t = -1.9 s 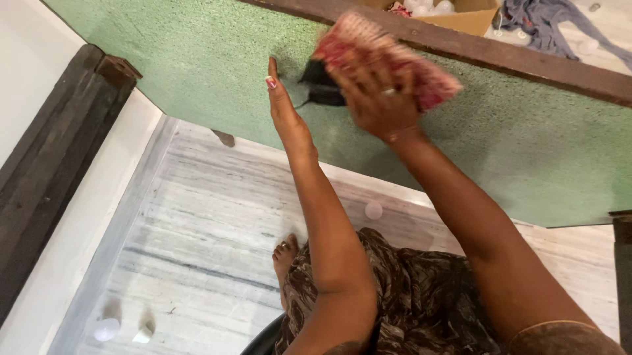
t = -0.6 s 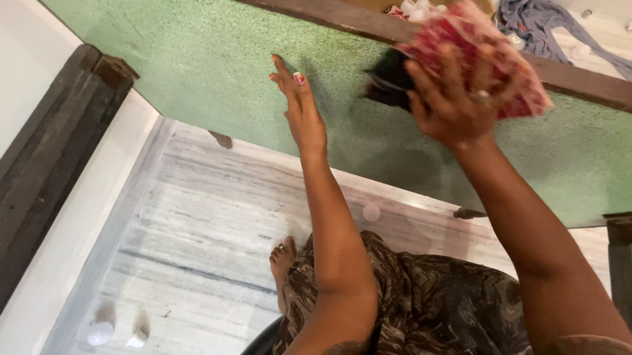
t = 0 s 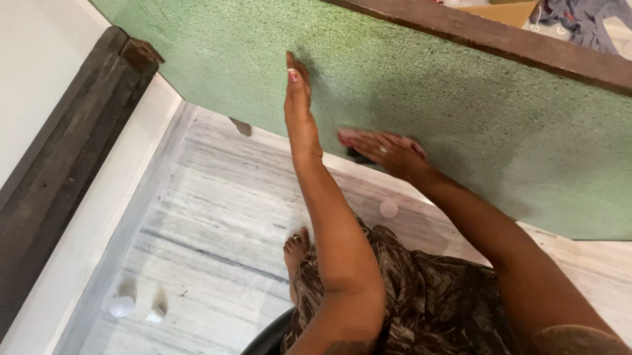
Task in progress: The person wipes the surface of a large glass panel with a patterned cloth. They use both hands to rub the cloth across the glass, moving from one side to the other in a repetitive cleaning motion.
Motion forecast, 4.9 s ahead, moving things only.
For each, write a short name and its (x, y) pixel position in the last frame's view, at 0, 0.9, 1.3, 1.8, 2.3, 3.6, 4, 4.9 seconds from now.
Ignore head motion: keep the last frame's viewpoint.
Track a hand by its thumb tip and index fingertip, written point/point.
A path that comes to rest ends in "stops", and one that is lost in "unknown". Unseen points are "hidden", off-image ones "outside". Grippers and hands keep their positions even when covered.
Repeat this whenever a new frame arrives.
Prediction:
red and black patterned cloth: (377, 146) (500, 67) (618, 109) outside outside (486, 94) (325, 93) (400, 74)
left hand: (294, 72)/(287, 52) (321, 69)/(294, 58) (327, 70)/(297, 58) (331, 70)/(294, 59) (333, 72)/(295, 60) (497, 117)/(491, 75) (322, 81)/(286, 63) (424, 87)/(378, 58)
right hand: (369, 164)/(350, 146) (456, 95)/(465, 60) (554, 120)/(590, 84) outside outside (630, 144)/outside (621, 154)/outside (619, 153)/outside

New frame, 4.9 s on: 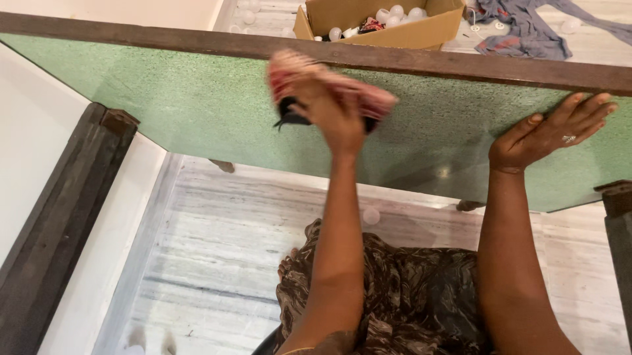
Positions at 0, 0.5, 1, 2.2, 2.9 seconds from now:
red and black patterned cloth: (326, 91) (347, 118) (367, 79) (257, 69) (191, 114)
left hand: (348, 97)/(304, 81) (367, 115)/(327, 112) (400, 92)/(366, 63) (255, 47)/(215, 54) (203, 104)/(176, 114)

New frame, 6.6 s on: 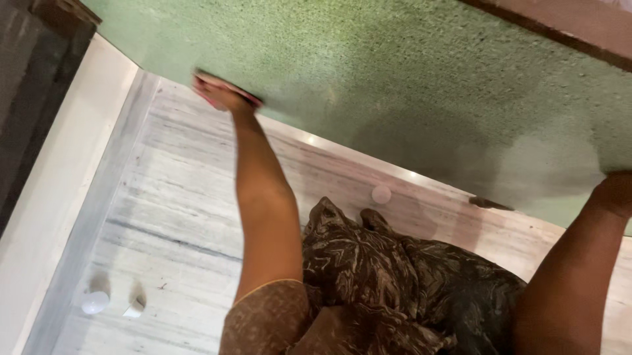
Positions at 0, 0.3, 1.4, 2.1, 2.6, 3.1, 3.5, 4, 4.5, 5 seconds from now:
red and black patterned cloth: (225, 91) (286, 110) (509, 97) (562, 100) (580, 132) (540, 122) (573, 132) (549, 126) (518, 111) (590, 135)
left hand: (189, 81)/(194, 67) (256, 98)/(242, 91) (495, 134)/(516, 95) (529, 137)/(557, 90) (537, 153)/(566, 109) (525, 147)/(536, 94) (530, 150)/(559, 106) (541, 147)/(551, 96) (511, 136)/(533, 92) (551, 154)/(552, 127)

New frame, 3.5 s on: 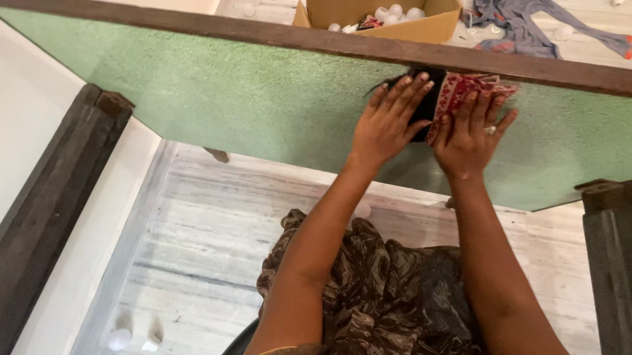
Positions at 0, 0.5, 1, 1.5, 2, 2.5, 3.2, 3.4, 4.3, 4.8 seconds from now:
red and black patterned cloth: (449, 101) (429, 99) (404, 92) (468, 102) (429, 100) (419, 97) (412, 89) (398, 88) (416, 95) (412, 98)
left hand: (425, 120)/(423, 82) (430, 116)/(408, 74) (406, 111)/(398, 74) (446, 122)/(438, 101) (421, 123)/(411, 97) (416, 118)/(399, 81) (412, 114)/(393, 74) (407, 110)/(380, 74) (406, 113)/(412, 80) (420, 115)/(425, 90)
right hand: (444, 117)/(470, 89) (432, 121)/(454, 90) (399, 126)/(427, 94) (467, 119)/(507, 100) (441, 119)/(466, 91) (432, 117)/(456, 89) (418, 119)/(437, 92) (413, 117)/(428, 89) (385, 137)/(413, 104) (415, 123)/(454, 97)

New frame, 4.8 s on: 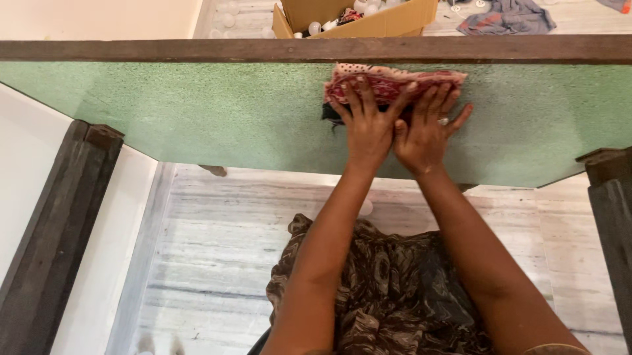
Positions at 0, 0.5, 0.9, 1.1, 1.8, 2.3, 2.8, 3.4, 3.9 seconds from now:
red and black patterned cloth: (390, 94) (264, 93) (346, 83) (374, 83) (339, 76) (234, 79) (290, 91) (379, 99) (409, 106)
left hand: (401, 109)/(400, 85) (284, 90)/(248, 69) (388, 107)/(362, 72) (407, 99)/(395, 56) (375, 91)/(333, 64) (251, 76)/(209, 66) (299, 84)/(261, 76) (385, 120)/(382, 101) (374, 104)/(363, 85)
right hand: (397, 117)/(433, 86) (363, 132)/(387, 96) (492, 95)/(548, 73) (502, 96)/(555, 76) (495, 95)/(551, 73) (494, 99)/(548, 80) (500, 98)/(555, 80) (381, 133)/(376, 109) (394, 124)/(392, 102)

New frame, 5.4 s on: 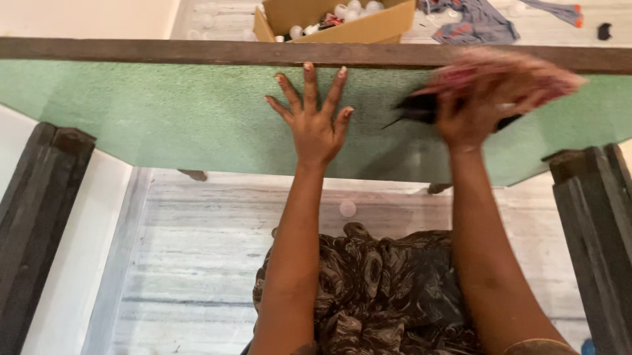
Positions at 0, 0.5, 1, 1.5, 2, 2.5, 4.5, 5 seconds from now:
red and black patterned cloth: (489, 87) (542, 95) (565, 88) (599, 132) (617, 140) (616, 140) hidden (465, 82)
left hand: (352, 107)/(344, 76) (349, 108)/(342, 81) (348, 102)/(329, 77) (347, 102)/(324, 77) (349, 103)/(326, 80) (349, 103)/(326, 79) (346, 106)/(322, 81) (334, 117)/(299, 86)
right hand: (444, 91)/(481, 66) (455, 95)/(496, 70) (615, 129)/outside outside outside outside unknown

